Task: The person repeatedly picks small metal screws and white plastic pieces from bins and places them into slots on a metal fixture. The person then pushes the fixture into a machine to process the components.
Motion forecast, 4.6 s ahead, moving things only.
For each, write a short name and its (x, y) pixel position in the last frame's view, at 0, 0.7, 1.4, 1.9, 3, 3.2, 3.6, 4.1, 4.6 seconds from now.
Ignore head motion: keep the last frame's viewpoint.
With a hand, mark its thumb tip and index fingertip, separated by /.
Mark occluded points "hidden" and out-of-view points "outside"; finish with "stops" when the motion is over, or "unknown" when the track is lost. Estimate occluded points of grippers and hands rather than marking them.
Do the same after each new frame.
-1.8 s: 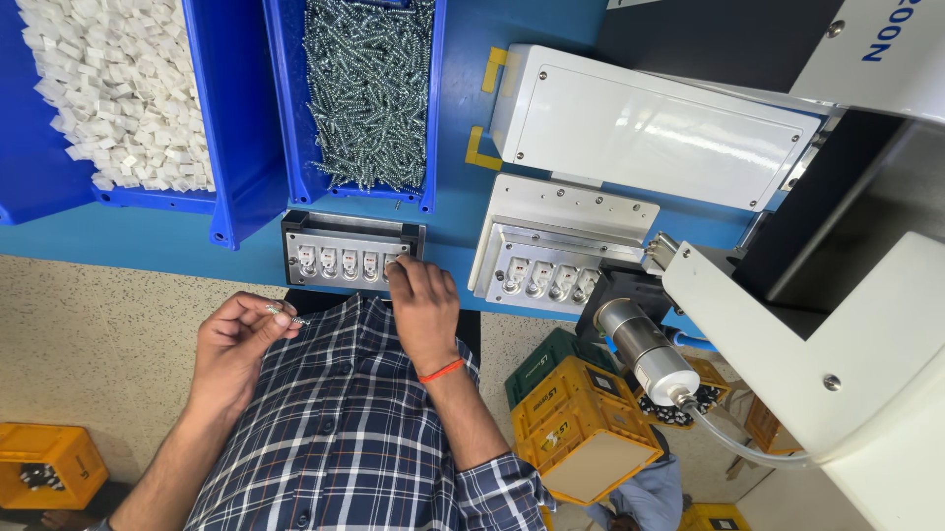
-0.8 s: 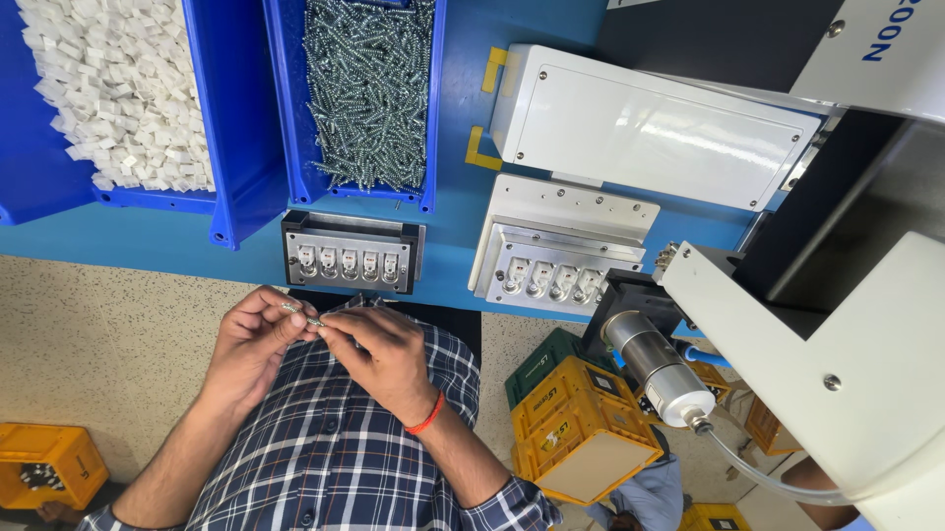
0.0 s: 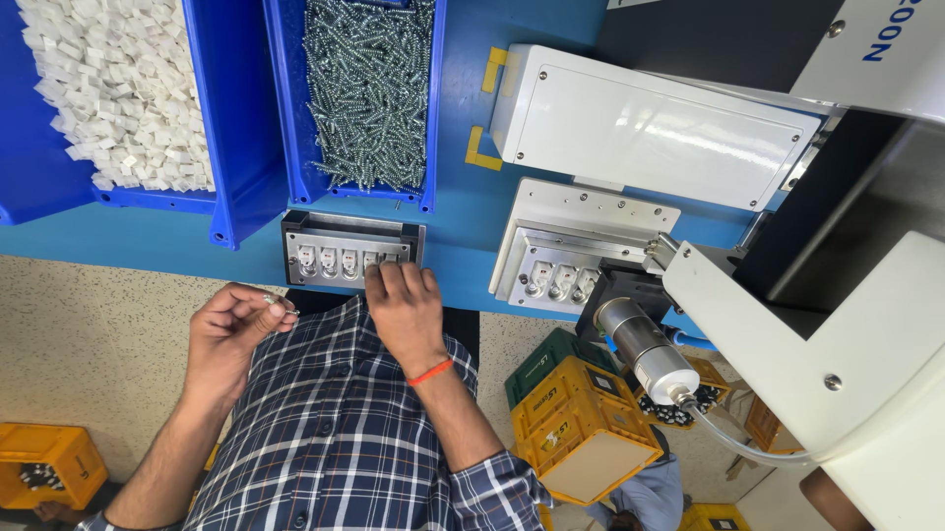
bunch of small metal screws: (279, 302) (285, 289) (263, 292) (266, 302) (257, 303) (264, 303) (253, 310) (256, 317) hidden
left hand: (275, 309)/(273, 303) (288, 298)/(288, 291) (269, 303)/(269, 279) (268, 310)/(272, 294) (258, 313)/(261, 295) (264, 316)/(266, 296) (255, 319)/(261, 299) (255, 327)/(260, 307) (264, 340)/(270, 326)
right hand: (374, 281)/(373, 271) (333, 304)/(342, 293) (356, 284)/(355, 271) (408, 252)/(396, 223) (437, 283)/(443, 277) (377, 313)/(370, 297) (333, 284)/(330, 272) (317, 271)/(320, 265) (282, 334)/(274, 326)

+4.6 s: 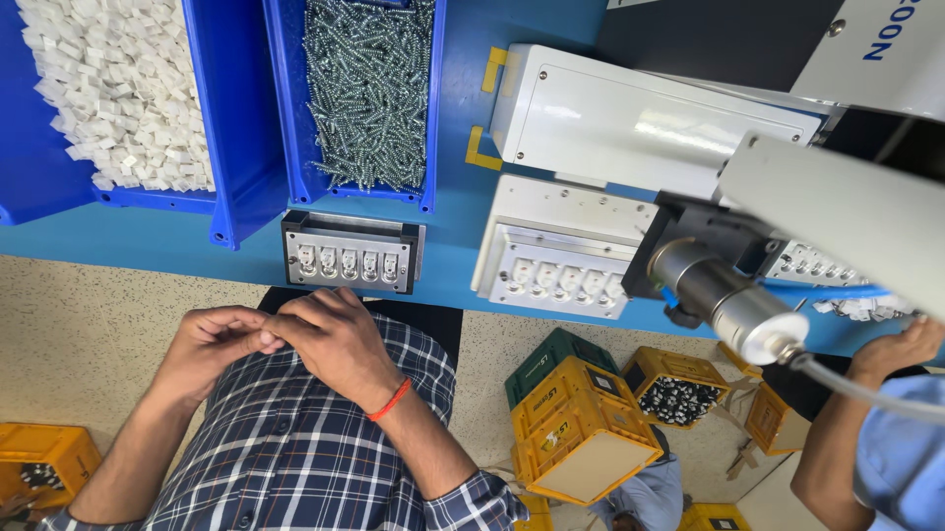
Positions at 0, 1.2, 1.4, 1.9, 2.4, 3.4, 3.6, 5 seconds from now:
handful of white plastic pieces: hidden hidden hidden (111, 99) (144, 236) (37, 190) (158, 285) (303, 306)
left hand: (263, 339)/(270, 325) (176, 116)/(129, 49) (207, 127)/(181, 87) (82, 61)/(117, 93) (119, 234)/(151, 246) (57, 173)/(78, 165) (156, 266)/(162, 281) (301, 292)/(328, 285)
right hand: (280, 333)/(272, 325) (327, 331)/(335, 313) (352, 341)/(360, 324) (355, 352)/(361, 334) (233, 380)/(258, 319) (391, 280)/(390, 265) (390, 276)/(391, 264) (380, 279)/(377, 268)

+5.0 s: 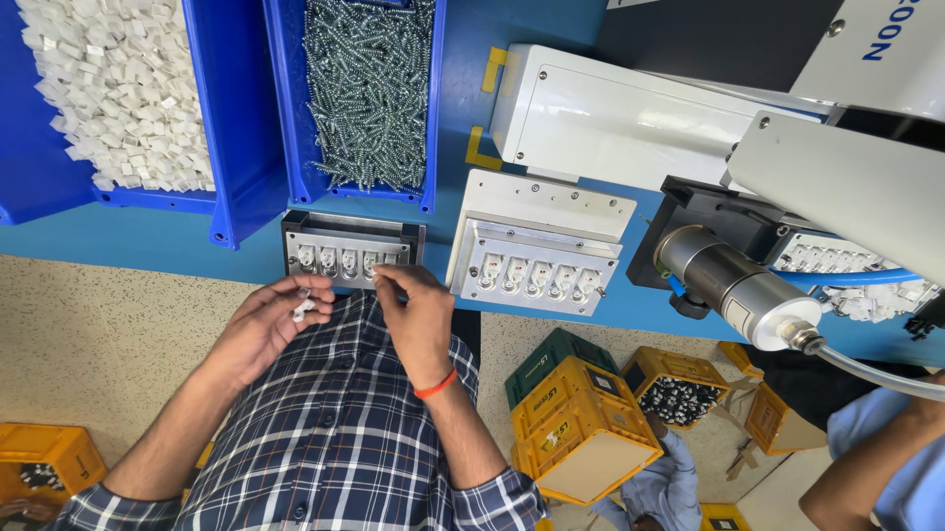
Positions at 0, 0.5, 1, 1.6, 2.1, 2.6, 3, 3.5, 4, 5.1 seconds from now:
handful of white plastic pieces: (303, 305) (287, 310) (286, 303) (289, 298) (276, 305) (278, 307) (283, 317) (265, 286) (260, 286) hidden
left hand: (301, 292)/(328, 285) (282, 297)/(301, 299) (287, 302)/(299, 298) (286, 290)/(312, 278) (273, 295)/(295, 288) (267, 297)/(298, 281) (275, 294)/(299, 276) (264, 289)/(279, 273) (257, 293)/(264, 275) (76, 194)/(23, 150)
right hand: (380, 278)/(377, 267) (370, 265)/(369, 256) (370, 260)/(364, 255) (354, 274)/(350, 263) (348, 263)/(346, 255) (299, 301)/(291, 286) (292, 309)/(290, 294) (326, 266)/(322, 256) (327, 259)/(324, 253) (306, 260)/(301, 254)

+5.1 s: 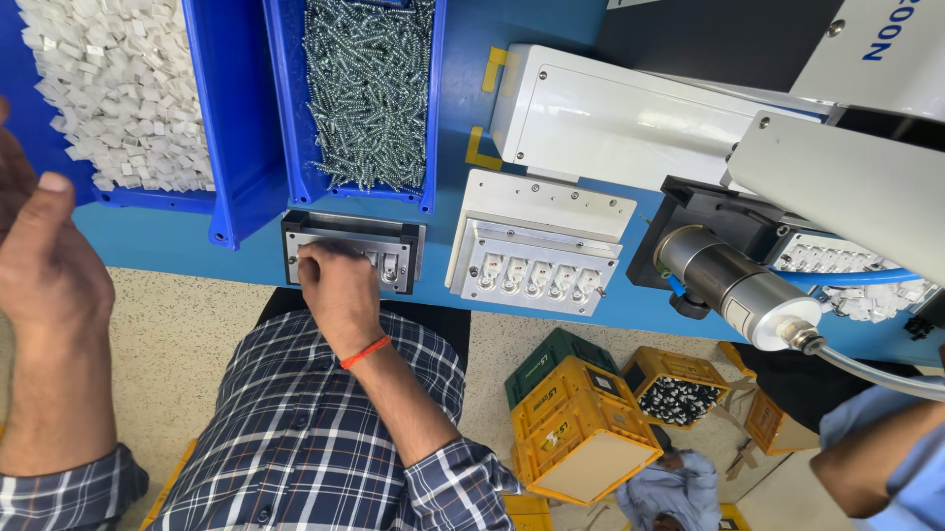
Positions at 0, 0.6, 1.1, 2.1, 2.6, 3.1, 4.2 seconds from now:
white plastic switch module: hidden hidden (271, 260) (270, 277) (269, 284) hidden hidden
left hand: (73, 195)/(20, 151) (274, 272)/(269, 249) (283, 277)/(267, 250) (342, 283)/(343, 262) (235, 267)/(267, 265) (139, 274)/(150, 255) (542, 279)/(576, 240)
right hand: (304, 260)/(299, 255) (306, 256)/(303, 255) (334, 272)/(332, 262) (394, 278)/(388, 263) (294, 321)/(296, 307) (188, 296)/(167, 275) (707, 322)/(722, 301)

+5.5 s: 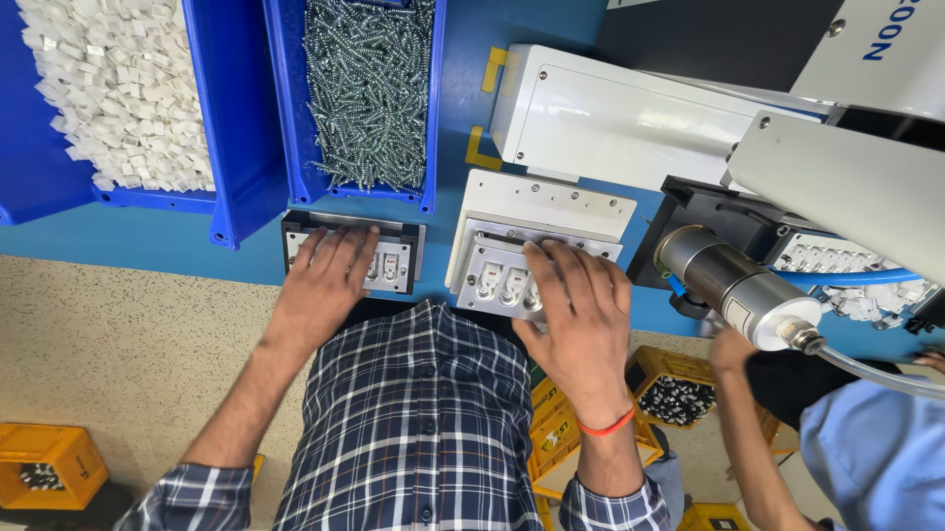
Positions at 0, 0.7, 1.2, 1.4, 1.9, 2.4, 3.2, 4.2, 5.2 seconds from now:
bunch of small metal screws: hidden hidden hidden hidden (365, 116) (359, 148) (332, 325) (280, 295) hidden
left hand: (366, 290)/(373, 234) (439, 331)/(444, 298) (387, 236)/(367, 195) (396, 152)/(408, 100) (369, 118)/(369, 105) (346, 135)/(370, 119) (327, 330)/(341, 310) (278, 300)/(294, 292) (333, 313)/(350, 299)
right hand: (518, 319)/(532, 248) (763, 194)/(791, 169) (794, 172)/(849, 152) (667, 290)/(682, 280) (552, 356)/(566, 344) (484, 392)/(488, 382) (344, 337)/(347, 321) (382, 287)/(388, 280) (347, 317)/(354, 305)

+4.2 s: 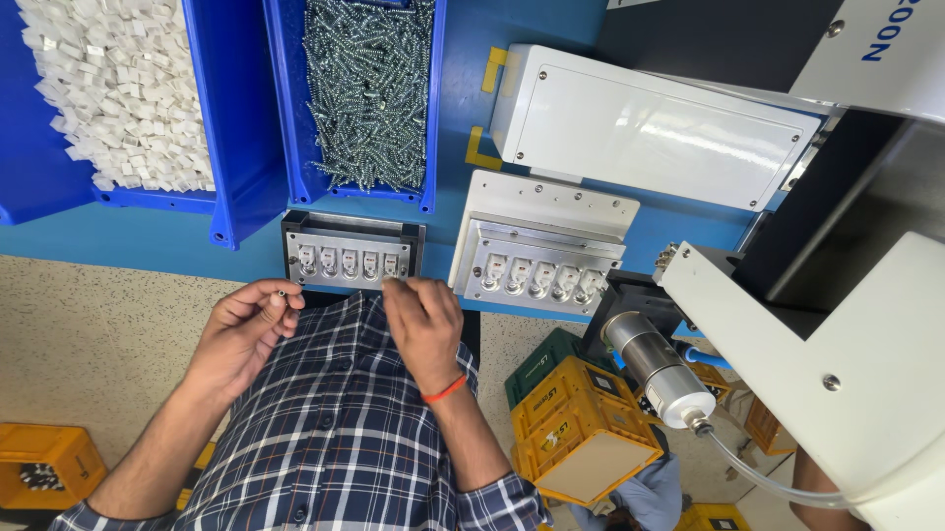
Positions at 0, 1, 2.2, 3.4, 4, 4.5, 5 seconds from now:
bunch of small metal screws: (281, 298) hidden hidden hidden (264, 281) (304, 299) (289, 289)
left hand: (278, 303)/(295, 294) (334, 315)/(350, 301) (302, 321)/(315, 283) (301, 325)/(307, 300) (260, 290)/(260, 266) (291, 301)/(301, 287) (291, 303)/(300, 280)
right hand: (382, 290)/(389, 283) (348, 320)/(354, 308) (321, 326)/(309, 303) (313, 332)/(314, 313) (357, 285)/(354, 271) (324, 307)/(319, 294) (334, 292)/(333, 279)

